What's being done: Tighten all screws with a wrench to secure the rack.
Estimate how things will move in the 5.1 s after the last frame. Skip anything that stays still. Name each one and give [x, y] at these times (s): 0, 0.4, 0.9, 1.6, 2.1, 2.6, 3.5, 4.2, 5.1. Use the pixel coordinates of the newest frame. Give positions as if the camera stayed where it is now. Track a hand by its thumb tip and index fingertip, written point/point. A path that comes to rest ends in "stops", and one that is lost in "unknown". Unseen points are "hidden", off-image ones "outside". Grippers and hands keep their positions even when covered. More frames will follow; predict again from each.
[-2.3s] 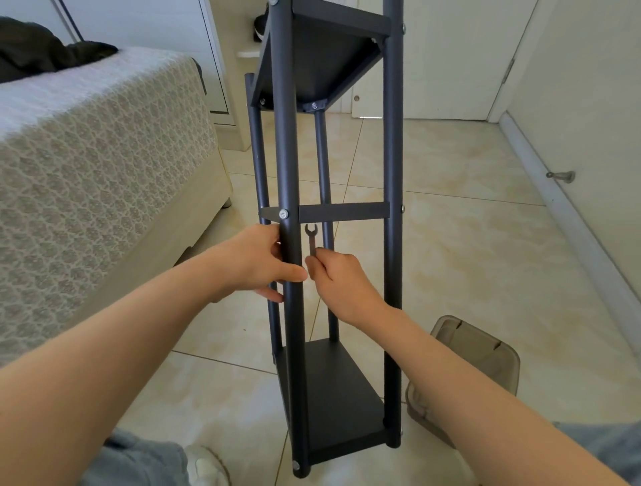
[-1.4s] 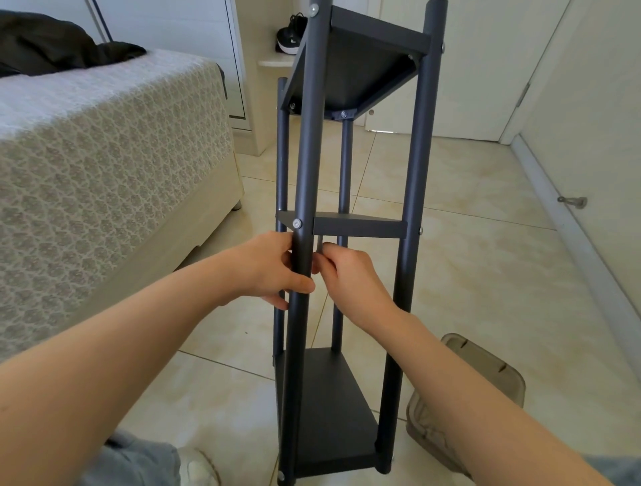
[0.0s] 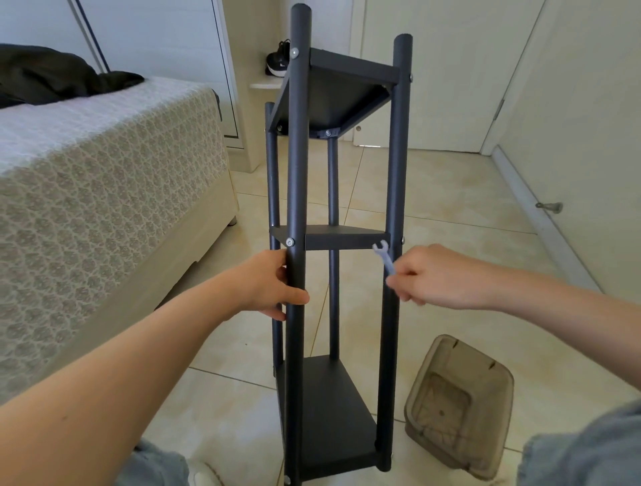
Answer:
black three-tier rack: [330, 234] [334, 237] [344, 239] [362, 231] [349, 234] [359, 231] [358, 232] [354, 228] [336, 227]
small silver wrench: [387, 261] [400, 201] [415, 175] [424, 168] [398, 177] [376, 173] [387, 163] [386, 250] [315, 268]
left hand: [307, 299]/[301, 268] [300, 305]/[299, 275] [303, 309]/[306, 280] [305, 298]/[310, 274] [286, 285]/[280, 261] [320, 264]/[314, 254] [375, 283]/[359, 226] [346, 282]/[339, 229] [303, 279]/[310, 223]
right hand: [386, 277]/[404, 303] [392, 218]/[392, 244] [386, 190]/[381, 212] [394, 190]/[386, 205] [373, 203]/[361, 208] [351, 197]/[339, 200] [360, 190]/[349, 194] [376, 265]/[369, 287] [317, 278]/[313, 302]

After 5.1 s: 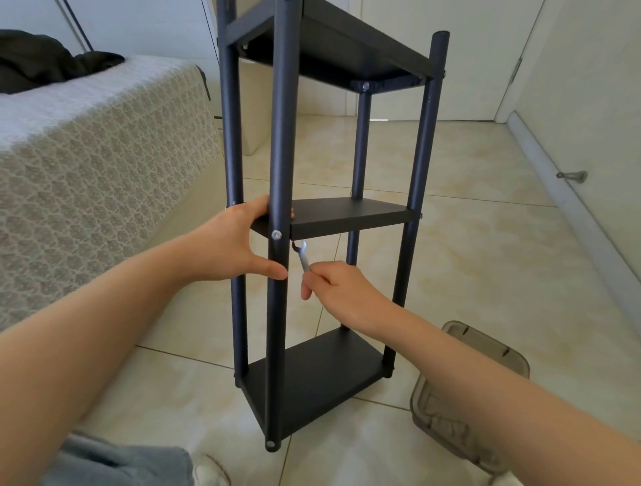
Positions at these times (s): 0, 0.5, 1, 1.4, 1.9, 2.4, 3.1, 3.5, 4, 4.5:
black three-tier rack: [324, 212] [321, 211] [320, 212] [319, 210] [317, 211] [313, 212] [313, 211] [307, 211] stops
small silver wrench: [303, 260] [290, 252] [292, 250] [288, 250] [284, 249] [270, 247] [273, 246] [278, 251] [271, 251] [271, 247]
left hand: [289, 273]/[295, 209] [278, 262]/[288, 214] [273, 264]/[284, 210] [271, 263]/[283, 208] [269, 264]/[281, 213] [260, 265]/[273, 211] stops
right hand: [306, 270]/[302, 297] [291, 260]/[283, 283] [293, 258]/[284, 278] [288, 258]/[280, 276] [282, 256]/[272, 264] [270, 252]/[269, 259] [269, 248]/[270, 267] [276, 259]/[273, 279] [269, 260]/[265, 276] [266, 257]/[263, 269]

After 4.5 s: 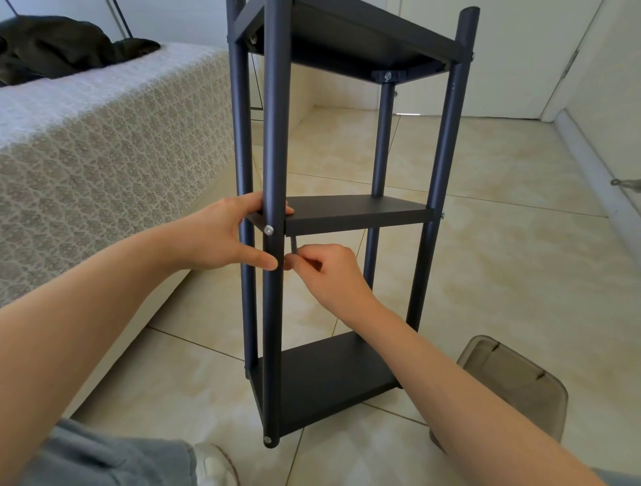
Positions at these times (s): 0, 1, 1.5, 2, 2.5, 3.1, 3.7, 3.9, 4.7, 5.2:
black three-tier rack: [335, 209] [337, 212] [330, 212] [327, 211] [334, 212] [336, 211] [337, 212] [341, 212] [370, 228] [360, 222]
small silver wrench: [293, 246] [293, 244] [299, 246] [289, 245] [293, 244] [291, 241] [359, 250] [401, 234] [489, 184] [475, 189]
left hand: [278, 261]/[293, 205] [277, 263]/[293, 207] [276, 262]/[287, 211] [276, 261]/[288, 209] [279, 261]/[293, 209] [277, 262]/[292, 207] [284, 257]/[297, 201] [287, 261]/[302, 204] [294, 269]/[315, 215] [283, 192]/[280, 173]
right hand: [288, 256]/[284, 267] [285, 243]/[283, 252] [292, 254]/[286, 267] [282, 256]/[281, 269] [290, 249]/[286, 249] [285, 244]/[283, 258] [354, 262]/[345, 275] [401, 248]/[397, 274] [478, 206]/[469, 217] [465, 210]/[455, 219]

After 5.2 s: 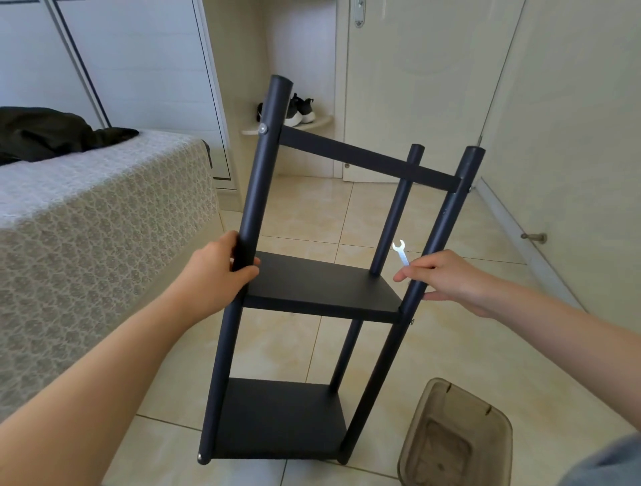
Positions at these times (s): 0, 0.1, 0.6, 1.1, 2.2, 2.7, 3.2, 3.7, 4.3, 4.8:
black three-tier rack: [317, 285] [313, 284] [295, 282] [307, 286] [304, 303] [299, 300] [291, 293] [291, 290] [284, 290] [278, 288]
small silver wrench: [403, 255] [397, 255] [377, 231] [364, 206] [313, 239] [303, 236] [289, 235] [300, 230] [309, 286] [297, 341]
left hand: [254, 264]/[250, 248] [245, 262]/[242, 248] [215, 259]/[206, 239] [216, 270]/[207, 254] [238, 295]/[216, 238] [348, 342]/[340, 300] [332, 340]/[332, 307] [303, 327]/[307, 278] [282, 320]/[293, 274] [264, 316]/[278, 275]
right hand: [398, 270]/[392, 278] [393, 271]/[386, 279] [371, 244]/[361, 251] [359, 224]/[346, 226] [314, 257]/[309, 267] [304, 252]/[293, 254] [290, 252]/[279, 262] [299, 251]/[284, 258] [308, 304]/[300, 312] [299, 358]/[298, 369]

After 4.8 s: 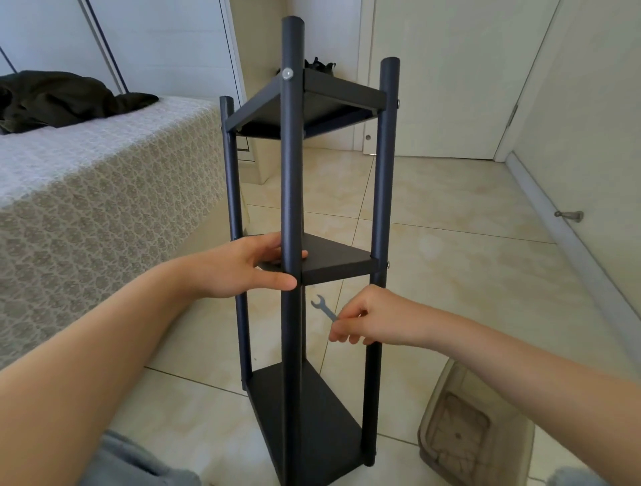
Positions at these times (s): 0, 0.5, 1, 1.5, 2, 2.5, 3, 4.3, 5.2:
small silver wrench: [327, 310] [309, 296] [302, 292] [298, 290] [301, 285] [297, 287] [286, 282] [297, 290] [289, 289]
left hand: [295, 283]/[308, 244] [289, 277]/[302, 245] [295, 285]/[307, 246] [286, 283]/[299, 241] [288, 282]/[300, 240] [286, 284]/[298, 245] [279, 282]/[295, 244] [276, 283]/[289, 245] [281, 285]/[294, 247]
right hand: [329, 327]/[327, 337] [307, 307]/[298, 319] [297, 299]/[291, 314] [294, 297]/[288, 309] [296, 291]/[288, 304] [288, 296]/[283, 300] [281, 284]/[280, 287] [289, 299]/[288, 311] [282, 296]/[278, 298]

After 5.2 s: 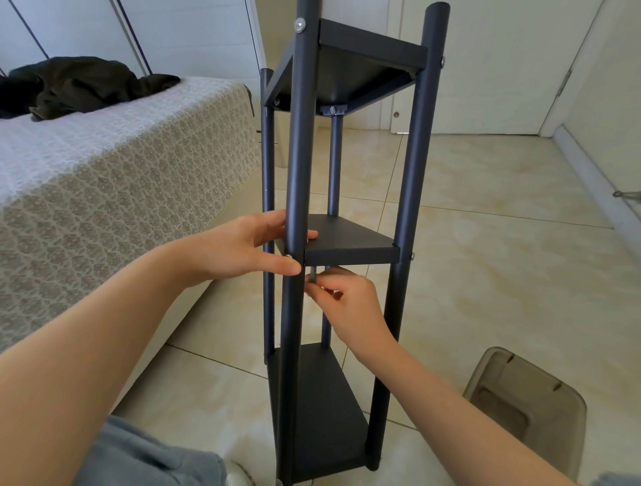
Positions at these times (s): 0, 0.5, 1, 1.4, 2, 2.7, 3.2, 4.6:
black three-tier rack: [334, 238] [328, 238] [325, 238] [326, 237] [333, 238] [333, 237] [334, 238] [351, 242]
small silver wrench: [312, 275] [307, 274] [307, 273] [315, 277] [318, 277] [309, 273] [311, 273] [436, 179]
left hand: [303, 270]/[318, 229] [296, 272]/[314, 234] [295, 272]/[313, 233] [296, 272]/[312, 234] [302, 273]/[319, 234] [300, 271]/[317, 234] [299, 271]/[316, 231] [329, 245]/[330, 233]
right hand: [305, 282]/[301, 284] [299, 277]/[298, 275] [299, 272]/[294, 276] [306, 288]/[302, 305] [311, 286]/[306, 301] [301, 276]/[302, 280] [304, 274]/[302, 285] [424, 202]/[409, 215]

